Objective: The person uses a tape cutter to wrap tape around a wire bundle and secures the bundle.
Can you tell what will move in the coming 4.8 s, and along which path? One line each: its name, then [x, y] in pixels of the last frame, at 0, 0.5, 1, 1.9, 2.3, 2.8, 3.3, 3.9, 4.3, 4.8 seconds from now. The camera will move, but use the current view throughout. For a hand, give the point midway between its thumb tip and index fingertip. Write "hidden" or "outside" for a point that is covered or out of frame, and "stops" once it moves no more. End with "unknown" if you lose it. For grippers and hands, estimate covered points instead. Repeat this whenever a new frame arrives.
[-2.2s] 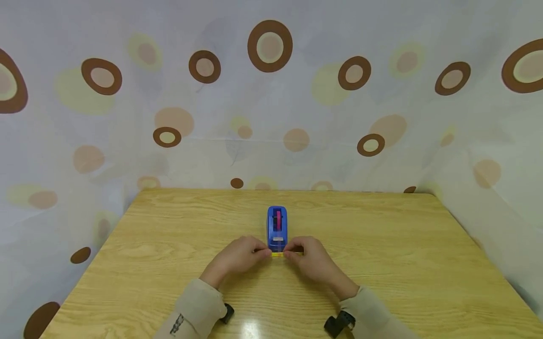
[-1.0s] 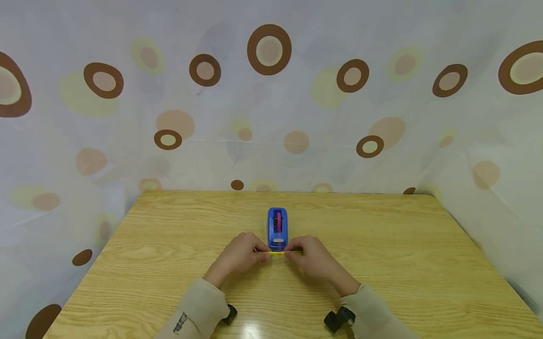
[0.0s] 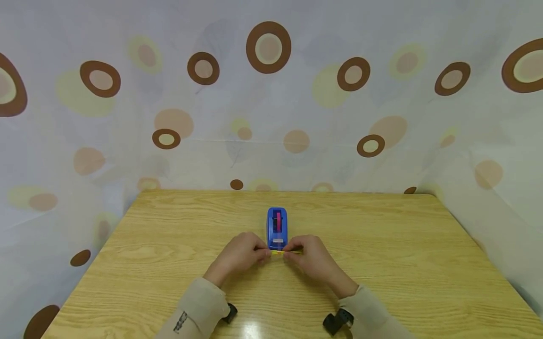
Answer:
left hand: [274, 253] [277, 249] [277, 249] [277, 248] [278, 246] [278, 245] [278, 245] [278, 238] stops

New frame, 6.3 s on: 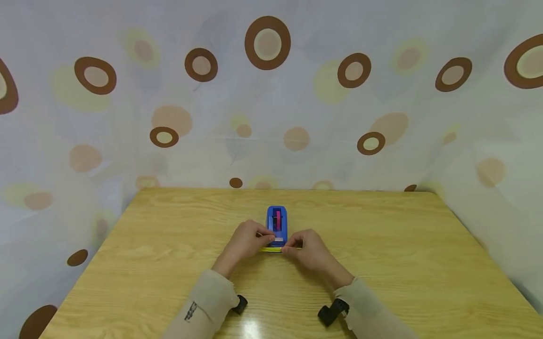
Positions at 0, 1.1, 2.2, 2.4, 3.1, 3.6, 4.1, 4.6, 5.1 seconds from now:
yellow wire bundle: [276, 250] [277, 244] [281, 239] [283, 238] [284, 240] stops
left hand: [281, 235] [282, 233] [286, 235] [290, 235] [291, 238] [289, 241] stops
right hand: [289, 248] [288, 243] [290, 236] [291, 236] [292, 238] [290, 241] stops

